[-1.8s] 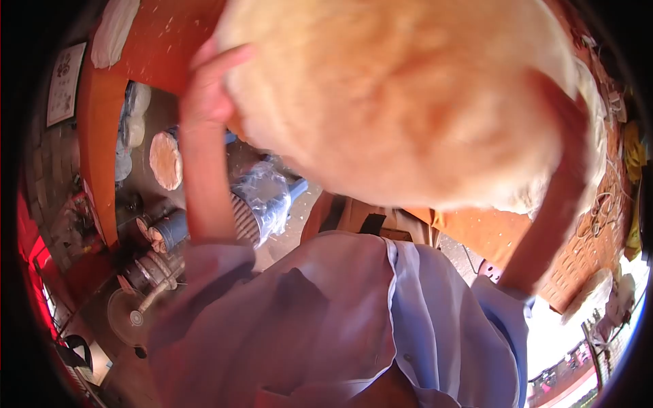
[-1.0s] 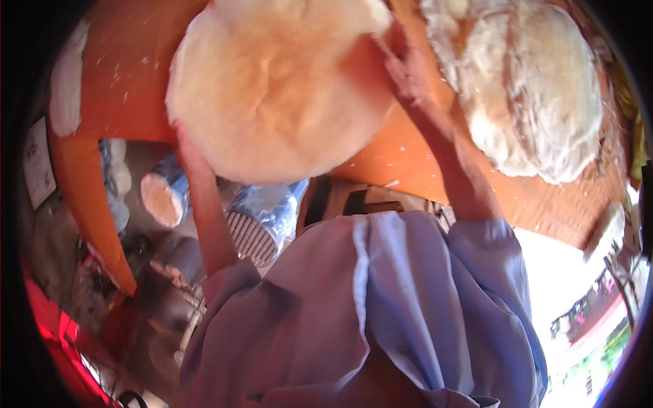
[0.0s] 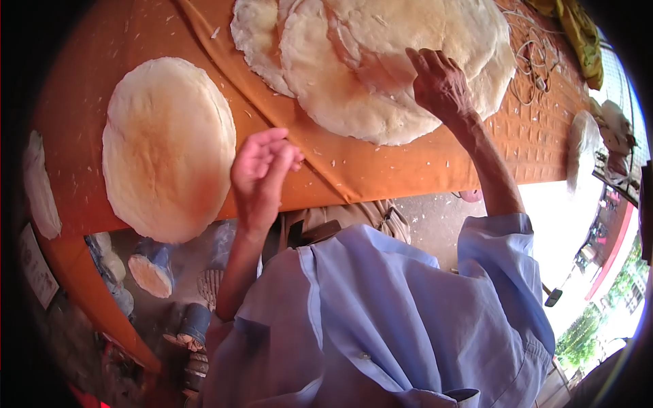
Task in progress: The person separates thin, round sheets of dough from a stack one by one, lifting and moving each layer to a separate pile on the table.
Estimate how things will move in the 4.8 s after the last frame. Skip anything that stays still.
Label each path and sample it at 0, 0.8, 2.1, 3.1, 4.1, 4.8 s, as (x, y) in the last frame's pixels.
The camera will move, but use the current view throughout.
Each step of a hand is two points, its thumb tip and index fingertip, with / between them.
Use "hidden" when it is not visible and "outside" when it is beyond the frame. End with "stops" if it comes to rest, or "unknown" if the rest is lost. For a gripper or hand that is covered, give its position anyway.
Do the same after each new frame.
thin round dough sheet: (413, 36) (454, 38) (433, 43) (437, 28) (427, 49) (496, 24)
left hand: (283, 148)/(283, 132) (412, 91)/(405, 84) (405, 93)/(403, 91) (380, 95)/(376, 90) (389, 85)/(403, 86) (406, 85)/(410, 79)
right hand: (416, 69)/(413, 52) (479, 72)/(479, 70) (464, 92)/(454, 76) (479, 54)/(475, 44) (430, 91)/(422, 72) outside

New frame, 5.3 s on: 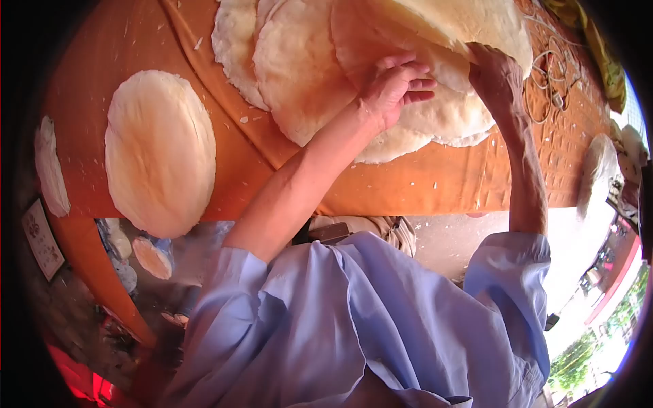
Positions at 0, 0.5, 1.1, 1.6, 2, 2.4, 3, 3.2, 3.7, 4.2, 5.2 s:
thin round dough sheet: (449, 26) (460, 28) (481, 33) (481, 59) (552, 55) (380, 61) (376, 98) (351, 101) (344, 100) (345, 102) (371, 135)
left hand: (420, 68)/(416, 59) (435, 70)/(434, 57) (396, 68)/(393, 63) (374, 4)/outside (319, 74)/(316, 64) (266, 105)/(291, 93) (307, 134)/(305, 105) (268, 130)/(270, 107) (259, 126)/(255, 106) (233, 122)/(237, 98) (222, 130)/(252, 109)
right hand: (477, 63)/(469, 48) (474, 64)/(471, 48) (538, 33)/(541, 22) (590, 69)/(598, 67) unknown

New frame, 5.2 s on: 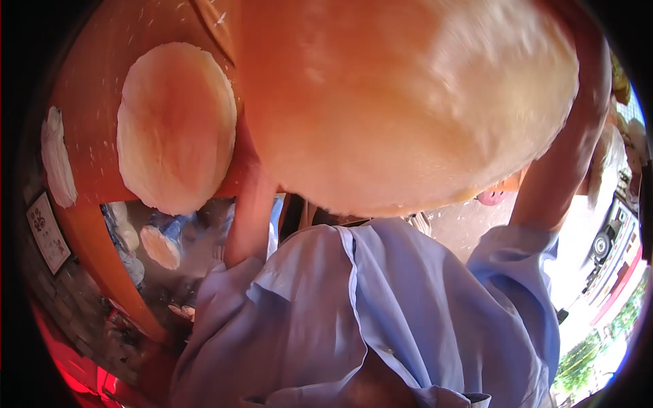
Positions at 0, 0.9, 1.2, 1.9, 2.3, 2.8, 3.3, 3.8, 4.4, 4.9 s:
thin round dough sheet: (403, 97) (362, 74) (363, 69) (177, 143) (177, 147) (176, 147) (175, 126) stops
thin round dough sheet: hidden hidden hidden (382, 23) (382, 23) (382, 23) (382, 23) (432, 19) (412, 19) (368, 48)
left hand: (252, 89)/(284, 69) (280, 97)/(278, 83) (254, 95)/(250, 80) (132, 188)/(127, 181) (129, 213)/(136, 190) (136, 211)/(141, 185) (130, 230)/(135, 210) (218, 157)/(233, 140) (304, 107)/(304, 103) (338, 108)/(347, 113)
right hand: (517, 6)/outside (466, 53)/(453, 54) (472, 36)/(471, 26) (195, 117)/(210, 106) (190, 88)/(209, 61) (188, 91)/(204, 70) (265, 71)/(279, 33) (472, 81)/(464, 54) (449, 69)/(446, 70) (403, 105)/(389, 91)

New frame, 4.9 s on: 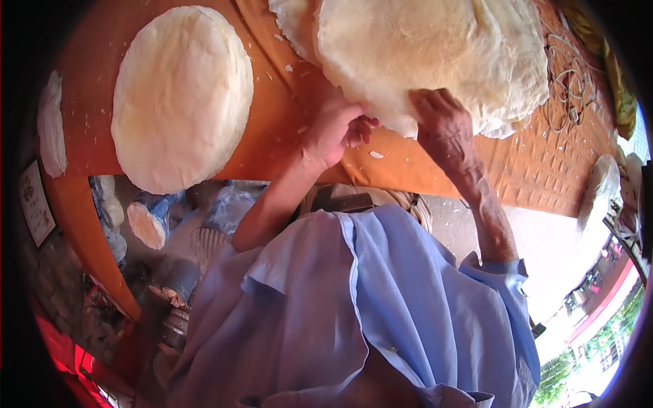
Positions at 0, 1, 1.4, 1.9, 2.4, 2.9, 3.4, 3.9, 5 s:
thin round dough sheet: (408, 51) (493, 19) (550, 24) (486, 44) (473, 41) (493, 29) (595, 60) (577, 64) (579, 76)
thin round dough sheet: hidden hidden hidden hidden hidden hidden (475, 67) (475, 64) (476, 113)
left hand: (364, 104)/(372, 111) (419, 84)/(419, 78) (428, 69)/(424, 64) (441, 65)/(437, 69) (441, 60)/(452, 65) (469, 52)/(472, 51) (459, 46)/(463, 47) (416, 68)/(408, 66) (463, 33)/(478, 48)
right hand: (428, 112)/(418, 96) (509, 27)/(511, 25) (553, 44)/(552, 36) (492, 76)/(488, 69) (465, 78)/(470, 58) (503, 50)/(497, 41) unknown

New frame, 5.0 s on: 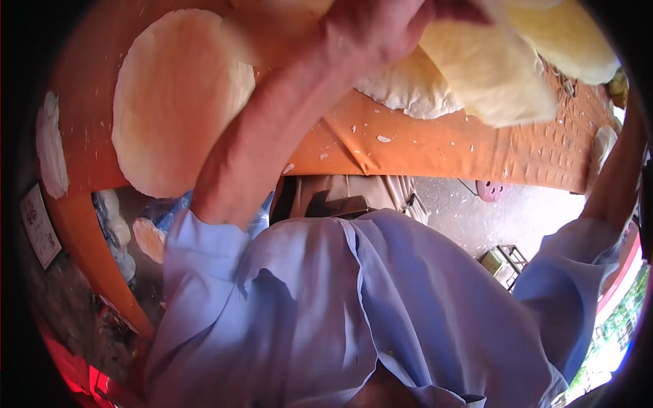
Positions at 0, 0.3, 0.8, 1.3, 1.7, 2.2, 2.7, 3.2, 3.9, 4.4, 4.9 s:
thin round dough sheet: (566, 41) (585, 64) (381, 41) (375, 66) (371, 79) (374, 86) (376, 90) (384, 86) (380, 90) (283, 102) (375, 84)
thin round dough sheet: (480, 66) (438, 58) (351, 116) (350, 147) hidden hidden hidden hidden hidden (393, 112) (379, 106)
left hand: outside/(470, 6) (392, 86)/(403, 98) (384, 155)/(384, 153) (315, 121)/(327, 114) (314, 112)/(330, 103) (309, 123)/(306, 98) (310, 114)/(305, 94) (307, 113)/(302, 96) (307, 108)/(303, 92) (292, 120)/(295, 101) (300, 112)/(297, 92)

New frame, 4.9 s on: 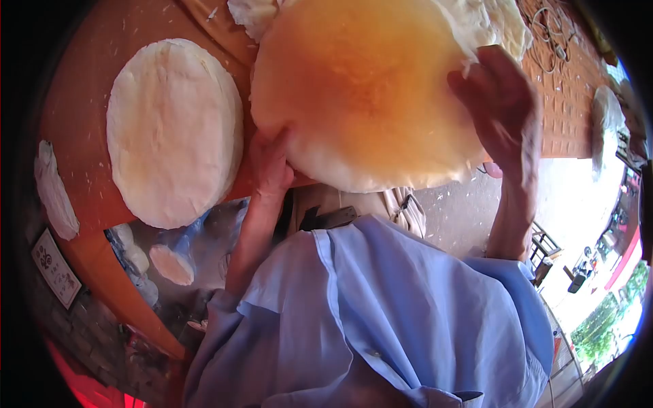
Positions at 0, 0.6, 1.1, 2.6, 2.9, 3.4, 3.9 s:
thin round dough sheet: (362, 87) (558, 80) (471, 47) hidden hidden hidden hidden
thin round dough sheet: (371, 106) (346, 101) (190, 103) (454, 56) (458, 52) (456, 45) (451, 44)
left hand: (292, 125)/(286, 105) (294, 119)/(291, 103) (144, 16)/outside (394, 61)/(385, 55) (385, 52)/(374, 44) (411, 51)/(393, 33) (409, 45)/(393, 33)

